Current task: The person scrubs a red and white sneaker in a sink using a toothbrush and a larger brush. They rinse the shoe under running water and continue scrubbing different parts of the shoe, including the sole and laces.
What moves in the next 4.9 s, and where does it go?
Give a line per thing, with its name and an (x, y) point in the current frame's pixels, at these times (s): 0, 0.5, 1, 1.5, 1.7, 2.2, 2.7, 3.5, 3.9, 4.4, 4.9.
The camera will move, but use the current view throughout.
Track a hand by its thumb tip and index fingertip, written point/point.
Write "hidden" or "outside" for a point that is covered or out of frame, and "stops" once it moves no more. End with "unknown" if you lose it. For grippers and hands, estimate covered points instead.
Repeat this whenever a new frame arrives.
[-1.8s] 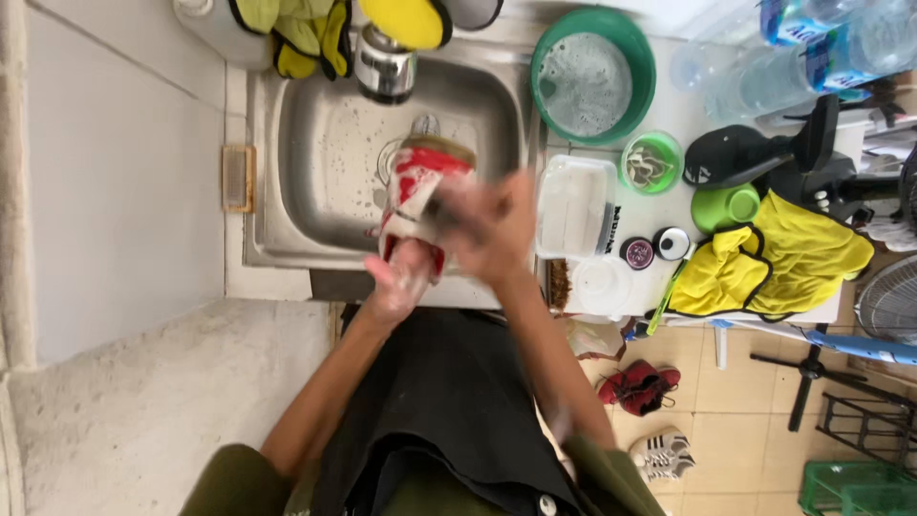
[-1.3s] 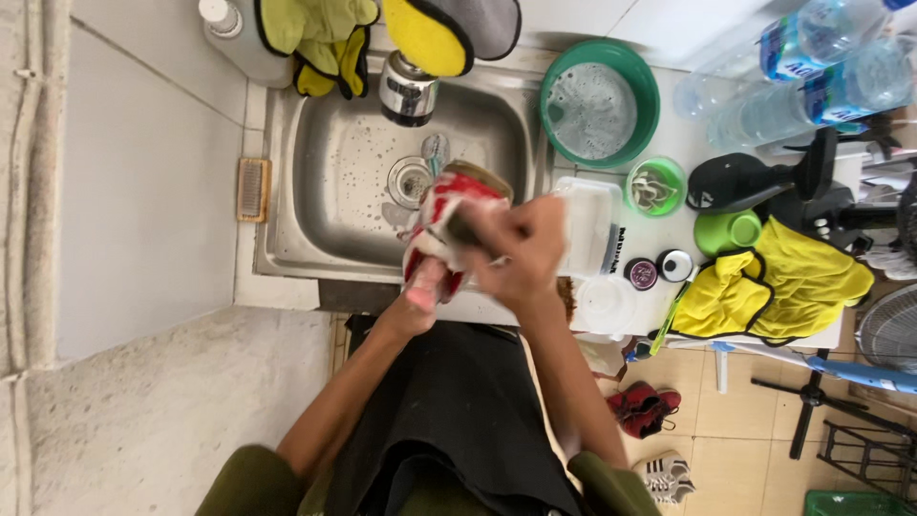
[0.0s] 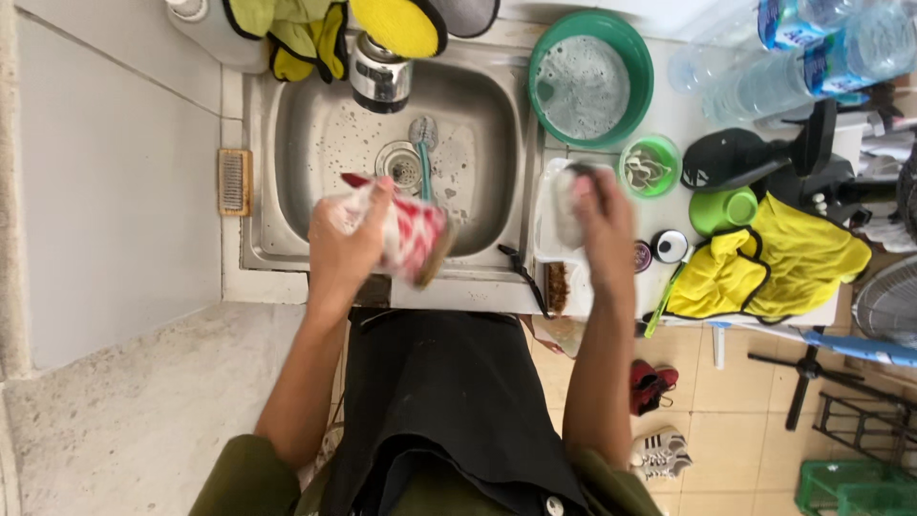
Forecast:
red and white sneaker: (398, 232) (433, 223) (401, 199) (412, 215) (414, 211) (406, 196) (417, 193) (409, 194) (420, 189) (405, 204) (387, 199)
black scrub brush with white bristles: (576, 198) (490, 231) (469, 212) (489, 227) (479, 214) (450, 216) (466, 214) (552, 205) (585, 199) (437, 192) (424, 199)
left hand: (404, 186)/(392, 237) (410, 311)/(399, 299) (377, 192)/(393, 180) (432, 225)/(401, 213) (440, 240)/(416, 197) (421, 219)/(429, 193) (465, 240)/(456, 175) (416, 251)/(471, 189) (445, 173)/(449, 155) (398, 188)/(422, 178) (370, 176)/(412, 174)
right hand: (576, 195)/(580, 163) (490, 241)/(453, 206) (437, 253)/(457, 218) (449, 244)/(486, 228) (466, 227)/(487, 212) (437, 241)/(451, 225) (442, 198)/(450, 199) (540, 223)/(558, 191) (565, 209)/(598, 187) (405, 190)/(431, 190) (405, 199)/(425, 182)

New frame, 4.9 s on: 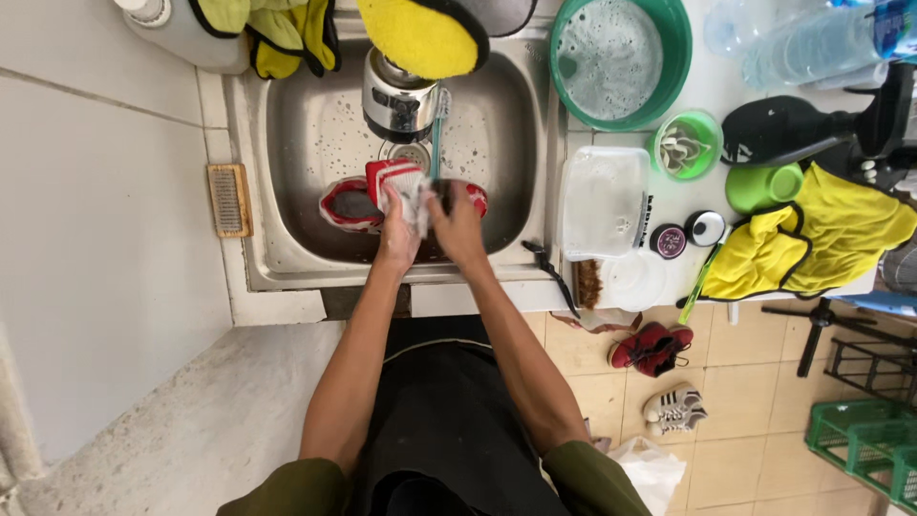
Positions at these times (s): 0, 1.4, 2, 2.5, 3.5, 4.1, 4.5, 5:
red and white sneaker: (400, 201) (393, 188) (387, 187) (395, 190) (395, 193) (399, 191) (410, 192) (406, 195)
black scrub brush with white bristles: (440, 198) (408, 195) (424, 207) (470, 191) (409, 196) (418, 166) (407, 224) (599, 193)
left hand: (379, 179)/(424, 169) (379, 177)/(420, 181) (370, 165)/(408, 159) (431, 198)/(423, 204) (403, 176)/(392, 170) (377, 166)/(404, 169) (381, 167)/(419, 166) (374, 163)/(413, 155)
right hand: (420, 200)/(438, 178) (388, 214)/(399, 183) (422, 213)/(417, 195) (458, 183)/(483, 194) (387, 196)/(409, 193) (403, 160)/(433, 155) (391, 224)/(407, 217) (581, 190)/(609, 194)

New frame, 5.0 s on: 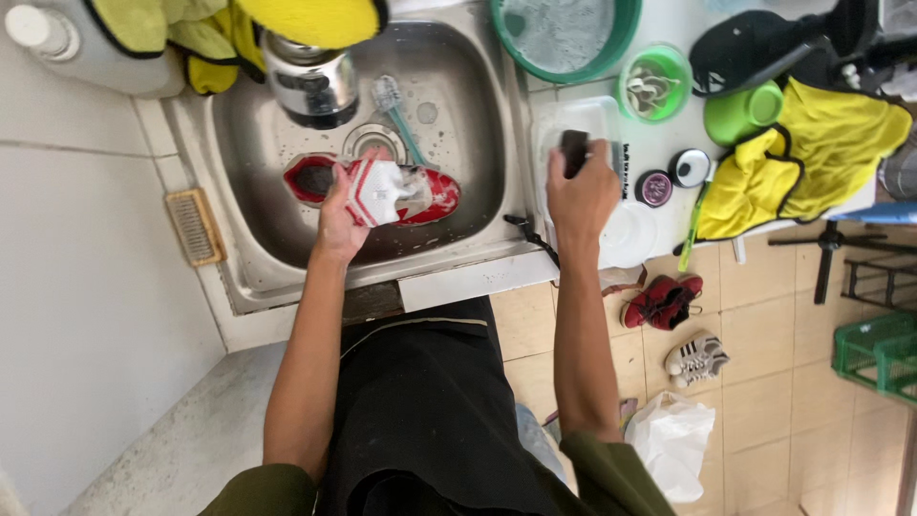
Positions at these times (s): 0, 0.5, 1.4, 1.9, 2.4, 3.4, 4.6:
red and white sneaker: (375, 189) (370, 184) (374, 189) (370, 184) (369, 191) (367, 184) (353, 188)
black scrub brush with white bristles: (573, 153) (385, 191) (401, 141) (394, 195) (392, 159) (383, 208) (407, 149)
left hand: (335, 162)/(376, 148) (359, 146)/(376, 156) (372, 146)/(396, 156) (362, 147)/(399, 154) (359, 143)/(391, 136) (362, 148)/(392, 160) (428, 183)/(401, 152)
right hand: (554, 154)/(583, 153) (373, 190)/(379, 169) (386, 128)/(411, 130) (382, 202)/(400, 184) (380, 151)/(395, 146) (366, 216)/(364, 187) (394, 146)/(411, 123)

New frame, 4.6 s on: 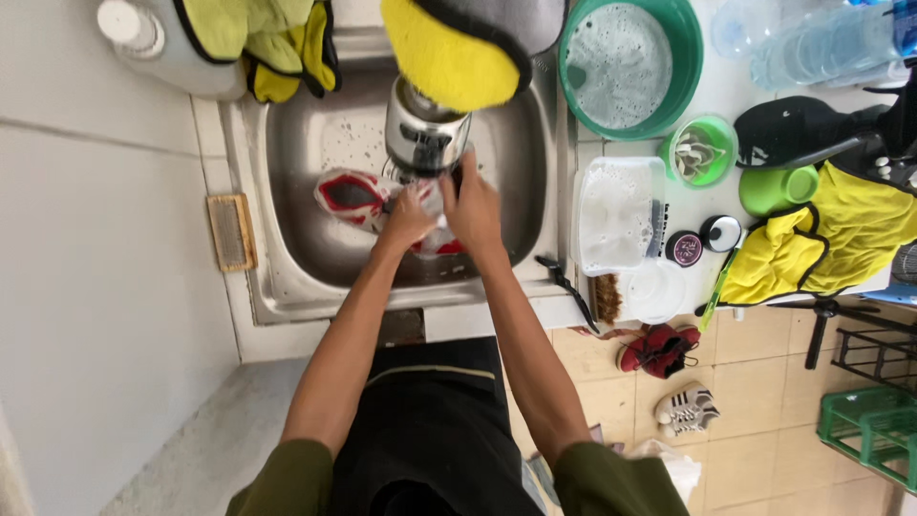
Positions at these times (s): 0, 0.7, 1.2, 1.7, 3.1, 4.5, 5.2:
black scrub brush with white bristles: (454, 181) (452, 200) (469, 188) (455, 197) (418, 202) (406, 183) (385, 212)
left hand: (465, 213)/(441, 179) (485, 226)/(463, 179) (473, 226)/(445, 175) (476, 214)/(453, 184) (400, 236)/(399, 212) (376, 205)/(365, 188) (382, 182)/(363, 170)
right hand: (444, 176)/(461, 155) (437, 211)/(453, 190) (459, 176)/(478, 176) (438, 206)/(447, 177) (396, 208)/(419, 187) (388, 175)/(413, 169) (373, 204)/(403, 193)

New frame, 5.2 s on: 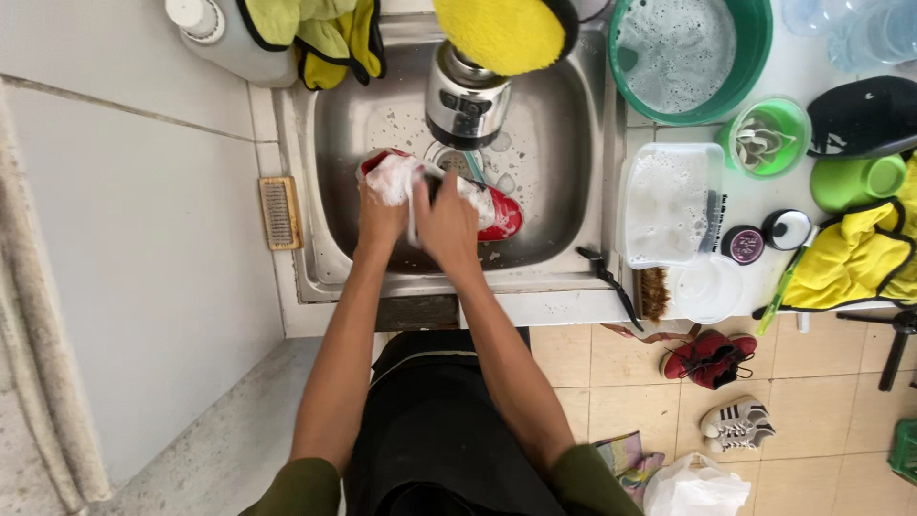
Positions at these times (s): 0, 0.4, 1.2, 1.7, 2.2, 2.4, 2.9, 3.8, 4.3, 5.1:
black scrub brush with white bristles: (427, 198) (426, 223) (420, 158) (408, 186) (390, 176) (381, 136) (406, 195) (422, 171) (461, 179) (447, 173)
left hand: (426, 168)/(408, 156) (420, 181)/(413, 166) (416, 191)/(408, 185) (393, 170)/(410, 181) (353, 159)/(405, 157) (323, 167)/(406, 163) (378, 187)/(403, 157) (419, 204)/(415, 192) (427, 186)/(420, 186) (432, 174)/(420, 176)
right hand: (416, 188)/(445, 181) (410, 218)/(436, 219) (399, 139)/(434, 138) (388, 184)/(420, 188) (368, 173)/(404, 166) (342, 120)/(382, 122) (377, 196)/(407, 184) (395, 180)/(410, 151) (438, 171)/(465, 170) (425, 168)/(448, 159)

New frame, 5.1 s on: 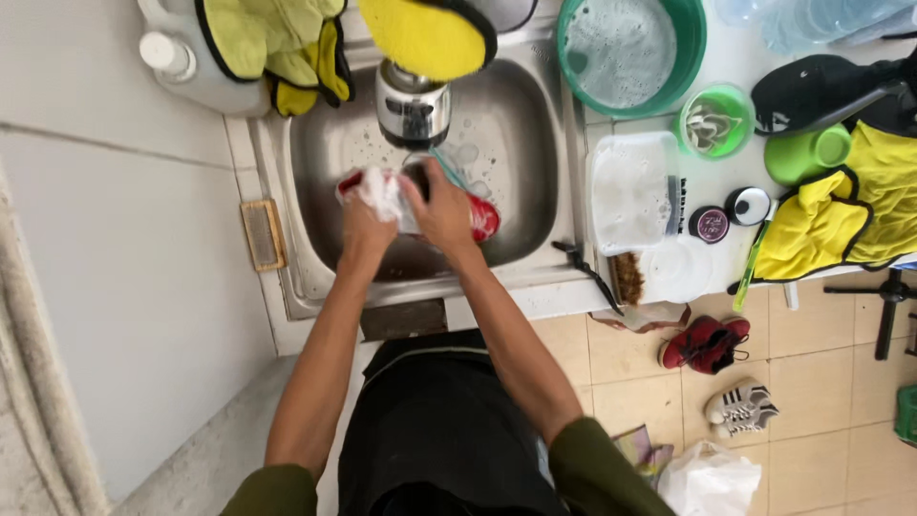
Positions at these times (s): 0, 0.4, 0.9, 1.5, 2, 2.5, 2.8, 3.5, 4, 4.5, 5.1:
red and white sneaker: (411, 205) (405, 208) (406, 203) (402, 205) (405, 198) (418, 186) (425, 196) (433, 195) (430, 214) (423, 212) (404, 190)
black scrub brush with white bristles: (414, 182) (418, 182) (434, 198) (436, 217) (448, 209) (410, 173) (466, 177) (538, 270) (541, 274) (541, 274) hidden
left hand: (401, 185)/(389, 188) (394, 182)/(385, 183) (398, 167)/(389, 159) (388, 165)/(364, 161) (379, 172)/(379, 165) (393, 191)/(385, 175) (389, 164)/(384, 163) (527, 218)/(518, 211) (480, 209)/(465, 180) (475, 235)/(446, 171) (430, 159)/(436, 147)
right hand: (391, 180)/(414, 169) (397, 190)/(414, 176) (422, 216)/(434, 197) (434, 239)/(440, 210) (442, 228)/(457, 210) (399, 175)/(424, 174) (452, 183)/(480, 167) (525, 285)/(544, 272) (432, 89)/(436, 74) (388, 131)/(377, 138) (377, 141)/(380, 149)

